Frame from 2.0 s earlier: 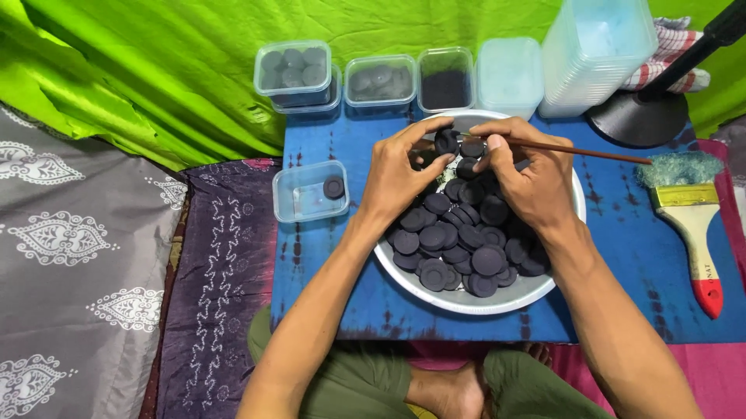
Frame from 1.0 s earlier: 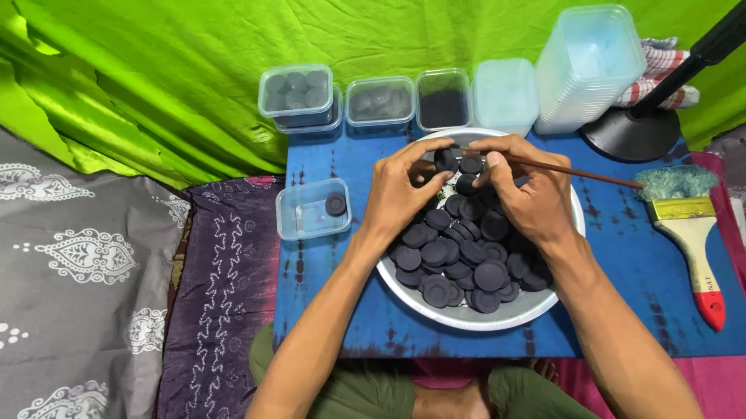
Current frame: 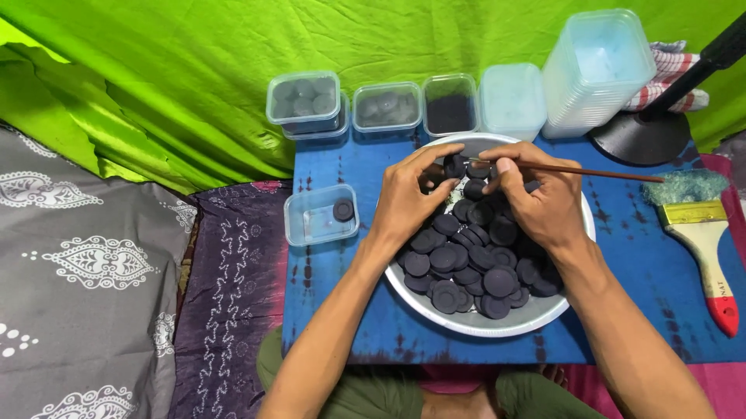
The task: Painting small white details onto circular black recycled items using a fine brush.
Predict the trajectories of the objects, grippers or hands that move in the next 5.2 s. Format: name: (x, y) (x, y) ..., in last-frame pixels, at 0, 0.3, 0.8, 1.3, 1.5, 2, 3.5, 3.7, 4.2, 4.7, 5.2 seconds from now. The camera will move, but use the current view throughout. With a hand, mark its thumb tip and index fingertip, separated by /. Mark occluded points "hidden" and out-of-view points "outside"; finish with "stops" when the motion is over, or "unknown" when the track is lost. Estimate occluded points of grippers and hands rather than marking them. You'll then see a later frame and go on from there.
fine brush with reddish-brown handle: (564, 169) (563, 171) (575, 162) (568, 171) (572, 162) (569, 166) (581, 152) (581, 161) (585, 163) (582, 161) (574, 172)
left hand: (452, 182)/(461, 146) (456, 184)/(462, 148) (466, 181)/(465, 145) (470, 184)/(467, 151) (464, 183)/(467, 149) (469, 184)/(466, 151) (469, 176)/(466, 141) (469, 176)/(465, 150) (466, 176)/(463, 143) (465, 180)/(466, 145) (466, 184)/(465, 149)
right hand: (500, 162)/(480, 160) (499, 161)/(480, 161) (505, 167)/(488, 167) (504, 164)/(486, 160) (503, 172)/(487, 176) (498, 167)/(483, 171) (511, 165)/(496, 169) (509, 160)/(490, 159) (519, 154)/(498, 151) (508, 165)/(492, 169) (506, 164)/(486, 163)

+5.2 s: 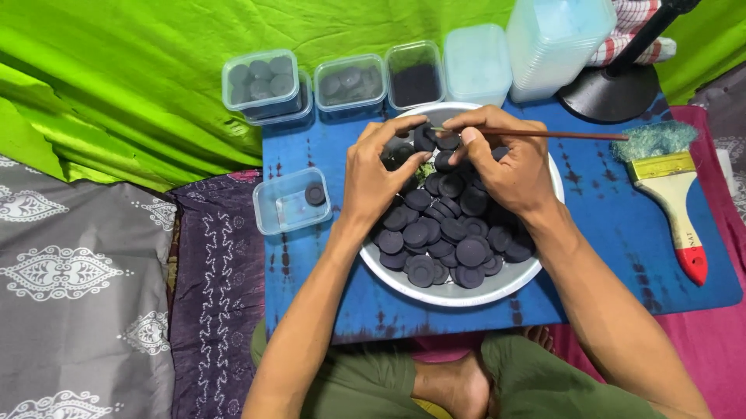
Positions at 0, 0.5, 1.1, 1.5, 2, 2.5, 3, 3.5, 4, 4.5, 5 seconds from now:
fine brush with reddish-brown handle: (529, 133) (537, 121) (535, 121) (527, 133) (528, 132) (535, 122) (538, 122) (531, 128) (541, 120) (539, 122) (543, 114)
right hand: (462, 132)/(443, 132) (466, 128)/(449, 135) (468, 130)/(450, 137) (464, 133)/(443, 133) (460, 131)/(441, 132) (466, 135)/(450, 141) (475, 121)/(454, 121) (458, 135)/(441, 141) (476, 120)/(454, 119) (470, 121)/(450, 122) (471, 124)/(453, 130)

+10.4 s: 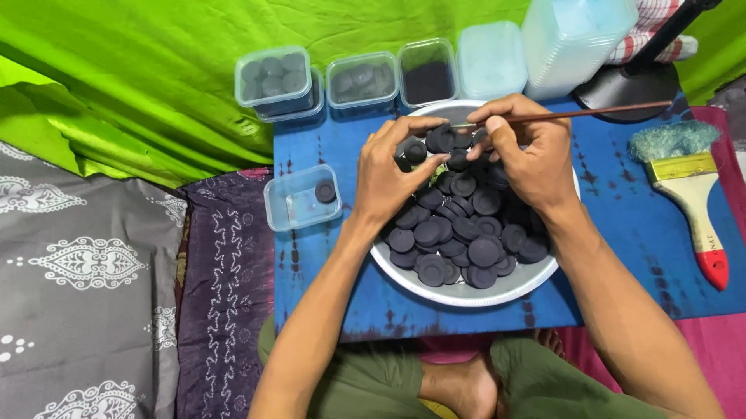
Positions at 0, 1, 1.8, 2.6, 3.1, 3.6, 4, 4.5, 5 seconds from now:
right hand: (495, 120)/(475, 121) (492, 123)/(475, 125) (493, 129)/(477, 133) (498, 123)/(482, 131) (492, 124)/(476, 125) (493, 122)/(477, 127) (502, 121)/(485, 130) (493, 129)/(479, 138) (496, 120)/(480, 121)

